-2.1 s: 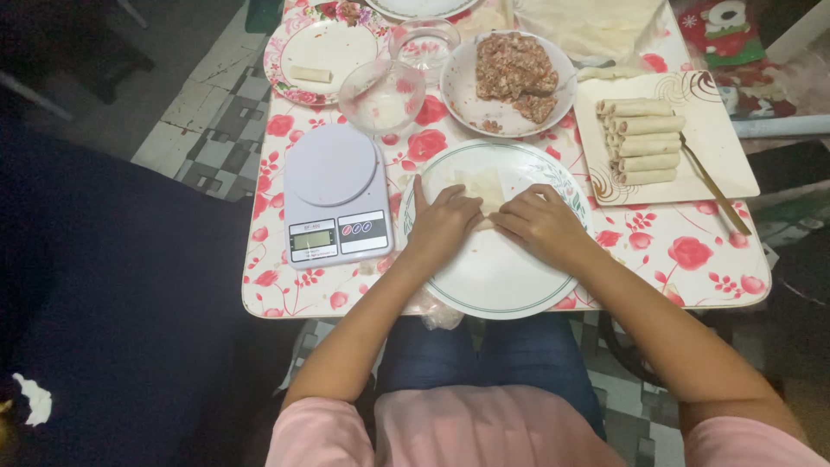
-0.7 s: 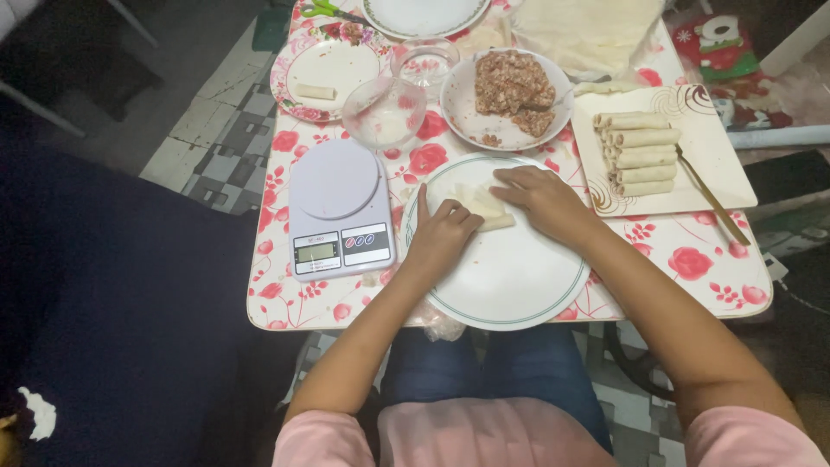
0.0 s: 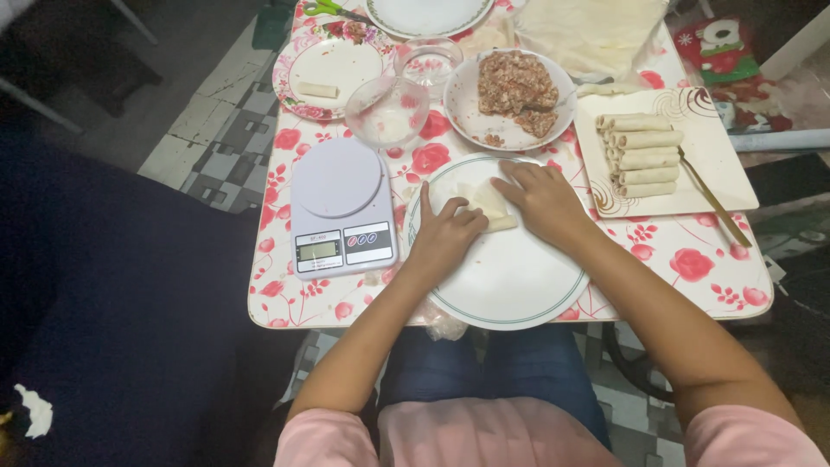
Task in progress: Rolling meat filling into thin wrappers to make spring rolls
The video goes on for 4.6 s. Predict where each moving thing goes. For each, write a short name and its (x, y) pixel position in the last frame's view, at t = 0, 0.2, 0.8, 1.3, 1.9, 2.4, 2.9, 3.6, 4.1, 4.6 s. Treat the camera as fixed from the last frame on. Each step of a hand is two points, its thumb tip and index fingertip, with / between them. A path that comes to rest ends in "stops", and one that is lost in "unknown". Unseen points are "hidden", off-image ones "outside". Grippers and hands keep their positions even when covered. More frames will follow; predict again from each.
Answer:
spring roll: (489, 224) (489, 222) (490, 224) (490, 224) (485, 220) (488, 218) (489, 215) (487, 213) (488, 209) (484, 203)
left hand: (483, 231)/(481, 229) (482, 231)/(480, 230) (480, 231)/(480, 230) (479, 233)/(485, 210) (478, 227)/(473, 216) (483, 224)/(492, 194) (479, 215)/(482, 209) (477, 218)/(479, 212) (475, 213)/(479, 208) (476, 207)/(475, 194)
right hand: (517, 192)/(496, 184) (517, 202)/(494, 188) (515, 204)/(506, 190) (500, 226)/(497, 221) (498, 223)/(498, 217) (498, 221)/(497, 216) (498, 214)/(494, 211) (500, 215)/(498, 210) (501, 209)/(494, 203) (496, 206)/(493, 202)

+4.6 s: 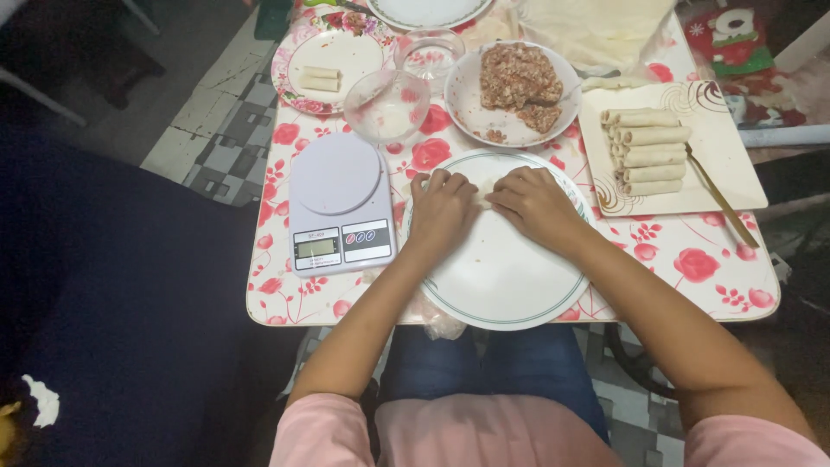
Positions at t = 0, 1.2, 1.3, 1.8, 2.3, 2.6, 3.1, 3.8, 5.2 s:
spring roll: (484, 202) (482, 193) (482, 194) (477, 189) (476, 187) (493, 186) (504, 189) (502, 204) (501, 203)
left hand: (475, 206)/(474, 194) (470, 194)/(477, 183) (471, 195)/(478, 189) (473, 199)/(472, 186) (473, 196)/(472, 175) (476, 173)/(483, 170) (493, 195)/(490, 177) (491, 209)/(493, 197) (495, 202)/(491, 192)
right hand: (495, 206)/(492, 202) (493, 197)/(489, 191) (491, 196)/(490, 190) (483, 201)/(473, 179) (488, 197)/(474, 178) (500, 197)/(493, 174) (499, 206)/(499, 158) (510, 204)/(506, 193) (513, 199)/(504, 190)

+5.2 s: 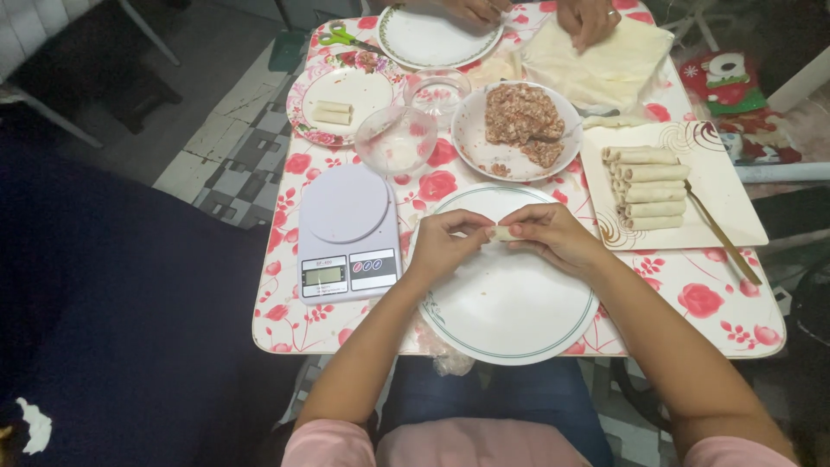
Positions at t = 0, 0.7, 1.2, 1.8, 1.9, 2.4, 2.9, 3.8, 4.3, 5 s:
spring roll: (499, 233) (500, 240) (495, 230) (500, 223) (497, 221) (490, 229) (488, 225) (489, 236) (483, 227) (501, 224)
left hand: (493, 233)/(490, 224) (491, 238)/(491, 229) (483, 226)/(493, 219) (486, 224)/(486, 214) (490, 224)/(488, 210) (504, 240)/(502, 209) (496, 239)/(491, 217) (501, 250)/(496, 225) (501, 238)/(497, 216) (496, 232)/(493, 218)
right hand: (511, 231)/(502, 221) (507, 237)/(500, 228) (510, 229)/(501, 219) (513, 224)/(504, 207) (513, 225)/(508, 211) (512, 228)/(508, 209) (521, 222)/(520, 212) (515, 239)/(512, 221) stops

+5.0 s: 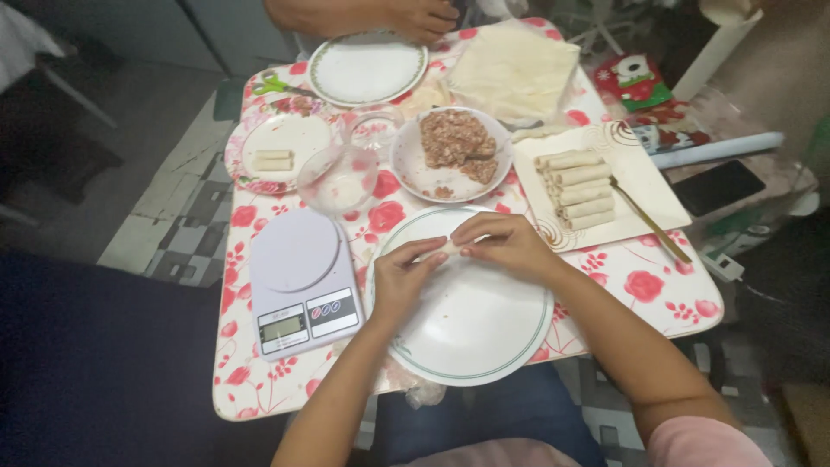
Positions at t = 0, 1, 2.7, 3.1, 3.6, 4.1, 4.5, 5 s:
thin spring roll wrapper: (514, 71) (514, 71) (536, 86) (524, 75) (529, 66) (542, 28) outside (599, 29)
left hand: (444, 257)/(440, 243) (425, 255)/(418, 218) (390, 251)/(403, 228) (399, 252)/(412, 226) (404, 255)/(417, 229) (403, 248)/(411, 226) (407, 251)/(414, 229) (432, 238)/(425, 203)
right hand: (462, 255)/(456, 241) (550, 73)/(527, 70) (544, 47)/(529, 50) (556, 19)/(536, 18) outside unknown

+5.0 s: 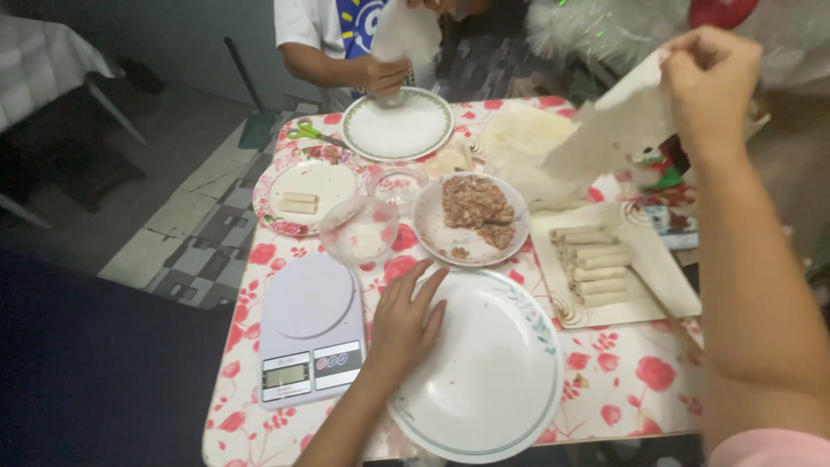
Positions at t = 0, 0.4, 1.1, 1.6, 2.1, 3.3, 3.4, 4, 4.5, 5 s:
thin spring roll wrapper: (616, 123) (544, 253) (462, 359) stops
large pale wrapper sheet: (538, 162) (538, 162) (538, 162) (537, 144) (540, 146) (545, 155) (544, 147) (524, 146) stops
gold fork: (661, 305) (661, 305) (661, 305) (661, 305) (661, 305) (661, 305) (661, 305) (649, 296) (640, 289) (665, 224)
left hand: (446, 299)/(443, 264) (495, 270)/(499, 243) (466, 385)/(460, 355) (431, 331)/(432, 319) (420, 328)/(418, 318) (417, 328)/(421, 317) (420, 329)/(422, 317) (418, 314)/(419, 301) (413, 323)/(419, 307) (411, 320)/(416, 308)
right hand: (672, 59)/(663, 60) (604, 215)/(597, 208) (572, 219)/(556, 196) (543, 185)/(543, 183) (546, 127)/(538, 122) (570, 136)/(555, 138) (566, 131)/(551, 128) (517, 206)/(503, 202) (647, 297)/(646, 297) (653, 237)/(636, 224)

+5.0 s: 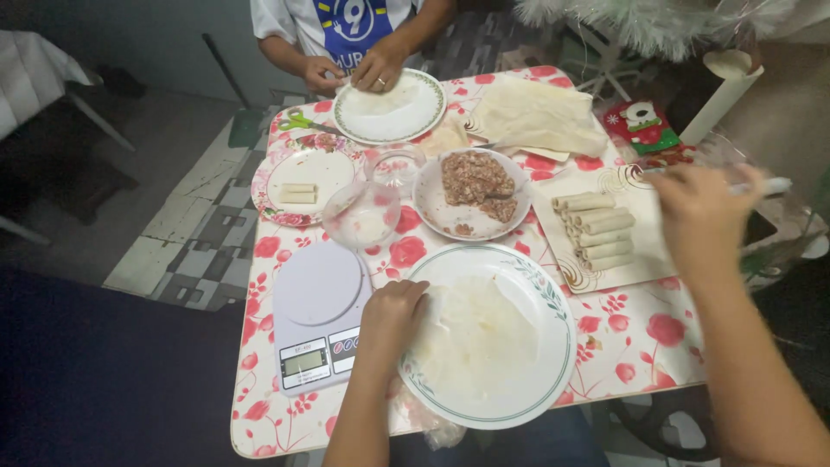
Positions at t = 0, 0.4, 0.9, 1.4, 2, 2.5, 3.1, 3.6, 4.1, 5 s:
gold fork: (674, 179) (523, 164) (475, 130) (489, 138) (487, 128) (455, 127) (471, 140) (486, 136) (468, 149) (495, 115)
right hand: (665, 192)/(646, 180) (507, 159)/(510, 169) (472, 135)/(478, 142) (479, 143)/(498, 137) (482, 127)/(500, 125) (449, 137)/(453, 138) (457, 163)/(461, 155) (506, 115)/(507, 133) (474, 158)/(480, 166) (499, 108)/(506, 107)

